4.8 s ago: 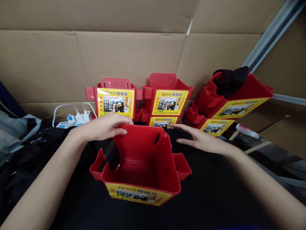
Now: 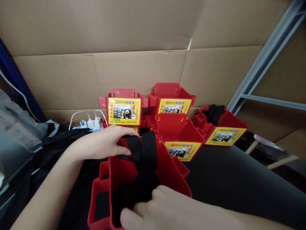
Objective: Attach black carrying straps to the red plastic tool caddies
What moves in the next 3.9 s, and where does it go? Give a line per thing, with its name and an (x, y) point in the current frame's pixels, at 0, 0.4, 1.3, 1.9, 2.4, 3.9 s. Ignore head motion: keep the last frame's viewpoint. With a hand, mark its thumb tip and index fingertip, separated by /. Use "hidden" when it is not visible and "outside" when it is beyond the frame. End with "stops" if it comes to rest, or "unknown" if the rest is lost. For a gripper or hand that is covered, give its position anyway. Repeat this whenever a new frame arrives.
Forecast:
red plastic tool caddy: (141, 185) (137, 165) (145, 164) stops
black carrying strap: (143, 157) (134, 132) (163, 114) (132, 121) (135, 128) (145, 129)
left hand: (129, 149)/(142, 141) (130, 117)/(136, 114) (162, 169)/(150, 157) (141, 115)/(132, 128) (137, 122)/(132, 127) (143, 127)/(142, 126)
right hand: (140, 225)/(136, 227) (142, 159)/(134, 156) unknown

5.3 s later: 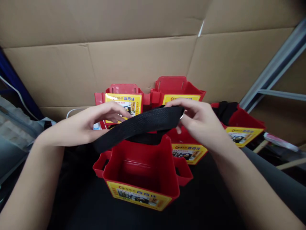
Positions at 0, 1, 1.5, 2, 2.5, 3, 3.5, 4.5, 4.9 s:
red plastic tool caddy: (142, 171) (142, 171) (142, 171) (142, 171) (142, 171) (130, 169) (135, 187) (143, 176) (138, 177)
black carrying strap: (143, 125) (146, 143) (170, 98) (162, 126) (117, 145) (131, 165) (130, 179) (203, 144) (161, 166)
left hand: (118, 132)/(127, 125) (154, 133)/(146, 145) (109, 114)/(107, 117) (91, 107)/(98, 104) unknown
right hand: (176, 114)/(165, 111) (159, 116)/(160, 114) (201, 96)/(209, 85) (172, 117)/(159, 116) (145, 150)/(136, 148) (159, 193)/(180, 198) (111, 148)/(129, 153) (183, 104)/(166, 121) (160, 133)/(153, 127)

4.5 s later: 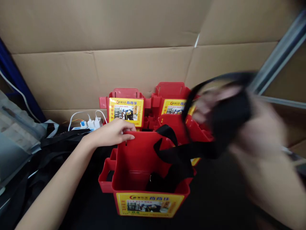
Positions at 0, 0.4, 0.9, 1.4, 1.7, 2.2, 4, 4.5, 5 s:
red plastic tool caddy: (148, 174) (144, 175) (132, 174) (131, 176) (131, 176) (130, 175) (130, 177) (121, 150) (126, 148)
black carrying strap: (201, 144) (164, 165) (158, 160) (161, 157) (160, 164) (158, 167) hidden (63, 144) (63, 144)
left hand: (134, 136)/(132, 137) (135, 137)/(135, 140) (125, 137)/(127, 138) stops
right hand: (184, 109)/(168, 123) (162, 135)/(156, 129) (182, 133)/(173, 123) (192, 119)/(184, 113) (167, 130)/(162, 132) (164, 143)/(149, 134) (144, 212)/(139, 189) (130, 165)/(129, 166) (133, 161)/(132, 158)

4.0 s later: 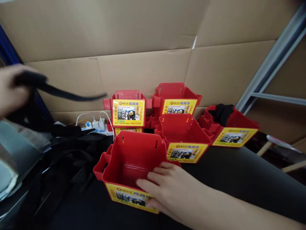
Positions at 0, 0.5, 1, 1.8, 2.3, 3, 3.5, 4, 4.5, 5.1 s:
red plastic tool caddy: (134, 169) (125, 146) (129, 145) (136, 140) (130, 127) stops
red plastic tool caddy: (229, 128) (229, 128) (229, 128) (229, 128) (210, 144) (167, 178) (161, 174) (168, 174) stops
black carrying strap: (222, 114) (222, 114) (222, 114) (222, 114) (222, 114) (159, 152) (160, 145) (166, 136) (156, 154) (158, 151)
right hand: (147, 201)/(142, 182) (134, 161)/(133, 162) (137, 157)/(135, 155) (184, 134)/(178, 125) unknown

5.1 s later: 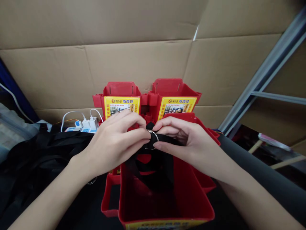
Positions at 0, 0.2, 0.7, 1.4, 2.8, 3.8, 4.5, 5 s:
black carrying strap: (153, 153) (153, 154) (151, 157) (155, 147) (154, 154) (152, 158) (150, 152) (149, 154)
left hand: (144, 136)/(150, 137) (150, 141)/(150, 135) (144, 138)/(143, 141) (141, 133)/(140, 135) (149, 151)/(142, 153) (148, 152)/(145, 152) (154, 148)/(147, 145) (152, 151)/(139, 152)
right hand: (154, 141)/(155, 132) (155, 142)/(154, 132) (151, 145)/(147, 134) (177, 135)/(163, 122) (173, 123)/(167, 122) (159, 157)/(147, 147) (161, 149)/(152, 139) (160, 151)/(154, 143)

